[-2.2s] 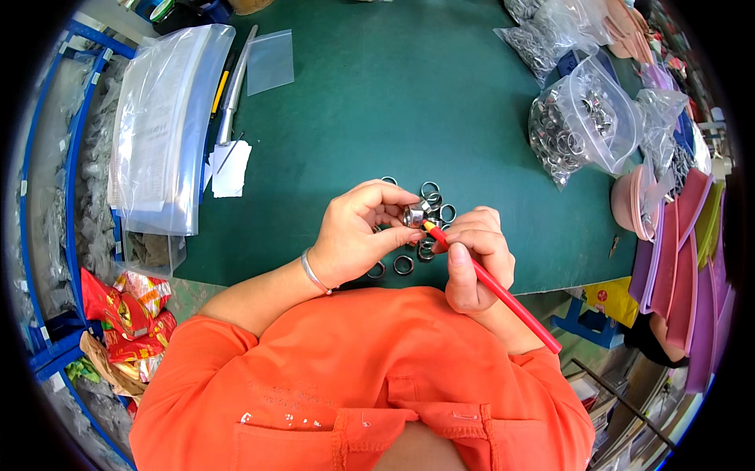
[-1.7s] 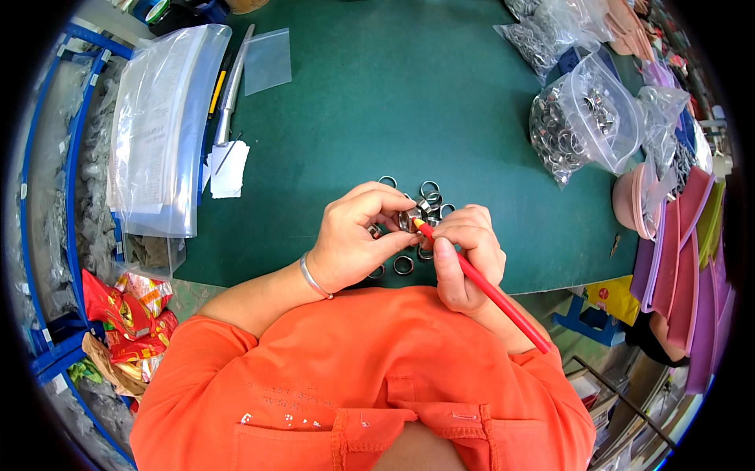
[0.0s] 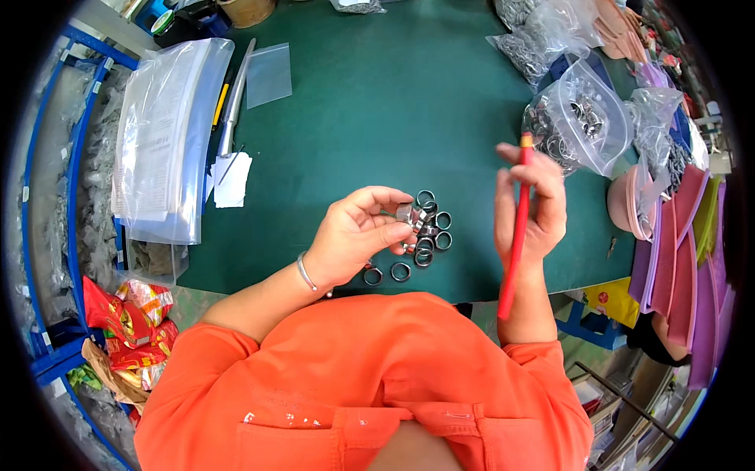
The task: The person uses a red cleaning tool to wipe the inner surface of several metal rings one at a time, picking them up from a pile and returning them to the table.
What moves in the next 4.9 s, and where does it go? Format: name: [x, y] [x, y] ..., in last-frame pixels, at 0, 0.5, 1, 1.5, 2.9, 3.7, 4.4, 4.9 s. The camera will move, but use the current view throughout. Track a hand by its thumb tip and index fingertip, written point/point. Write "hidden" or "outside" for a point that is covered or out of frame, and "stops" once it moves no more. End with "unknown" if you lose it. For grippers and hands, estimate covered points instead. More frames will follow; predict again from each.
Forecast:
red pencil-like tool: [517, 226] [485, 276] [483, 285] [461, 280] [478, 250] [491, 291] [470, 288] [488, 266]
silver metal ring: [405, 213] [411, 221] [409, 226] [410, 228] hidden hidden hidden hidden
silver metal ring: hidden hidden hidden hidden [410, 208] [416, 225] [412, 229] [444, 224]
left hand: [404, 228]/[408, 204] [412, 240]/[415, 208] [412, 243]/[415, 213] [410, 241]/[408, 219] [408, 226]/[410, 197] [410, 242]/[415, 211] [413, 241]/[413, 216] [408, 272]/[423, 242]
right hand: [506, 171]/[512, 165] [446, 222]/[445, 201] [429, 244]/[439, 242] [418, 242]/[425, 235] [441, 204]/[453, 200] [443, 246]/[454, 246] [421, 249]/[435, 230] [445, 222]/[464, 205]

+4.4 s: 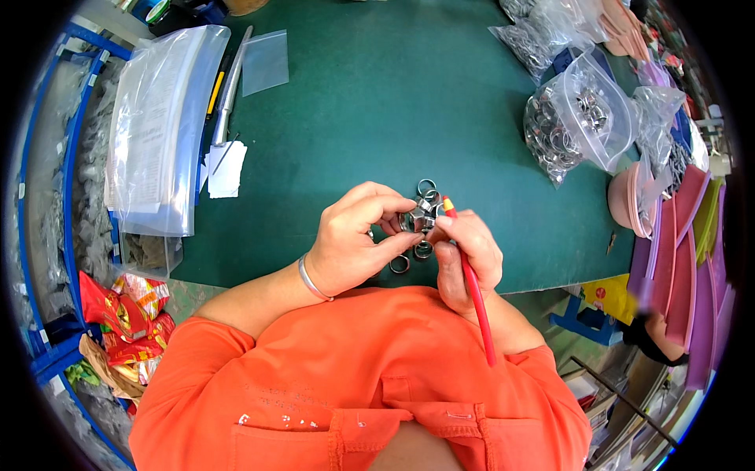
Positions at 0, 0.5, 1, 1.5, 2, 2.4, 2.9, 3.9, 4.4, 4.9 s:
red pencil-like tool: [472, 281] [490, 259] [487, 264] [571, 213] [466, 262] [497, 270] [466, 268] [488, 280] [463, 269] [592, 173]
silver metal ring: [412, 220] [444, 215] [448, 220] [589, 130] hidden hidden hidden hidden hidden hidden
silver metal ring: hidden hidden [404, 224] [401, 202] [410, 211] [413, 214] [410, 215] [413, 222] [410, 222] hidden
small pile of metal rings: hidden [338, 218] [338, 218] [338, 218] hidden hidden hidden hidden hidden [357, 237]
left hand: [412, 233]/[412, 206] [407, 264]/[422, 234] [405, 220]/[413, 210] [392, 207]/[396, 195] [412, 227]/[414, 190] [412, 234]/[411, 197] [411, 228]/[405, 205] [410, 240]/[412, 208] [404, 237]/[408, 208] [360, 276]/[363, 216]
right hand: [421, 241]/[436, 222] [446, 213]/[465, 195] [451, 218]/[474, 200] [583, 142]/[600, 140] [421, 219]/[441, 205] [471, 206]/[473, 193] [413, 224]/[432, 210] [437, 238]/[444, 237] [417, 233]/[433, 221] [599, 116]/[611, 119]

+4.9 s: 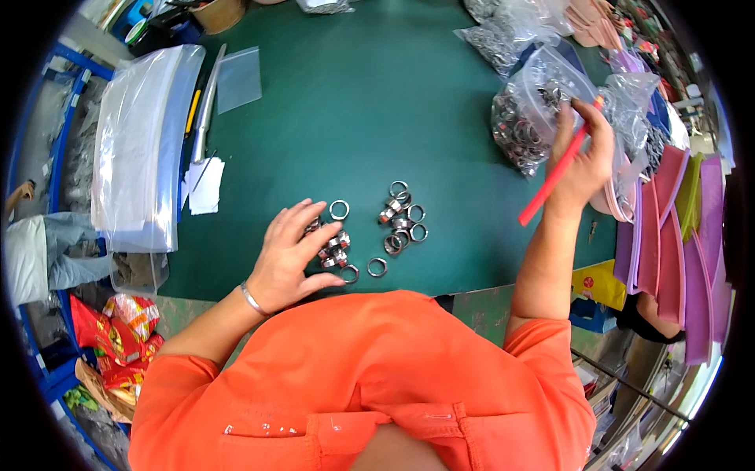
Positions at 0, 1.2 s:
red pencil-like tool: [562, 164] [440, 258]
small pile of metal rings: [333, 245] [343, 184]
left hand: [339, 283]/[337, 225] [387, 236]/[387, 198]
right hand: [564, 106]/[576, 108] [394, 228]/[413, 217]

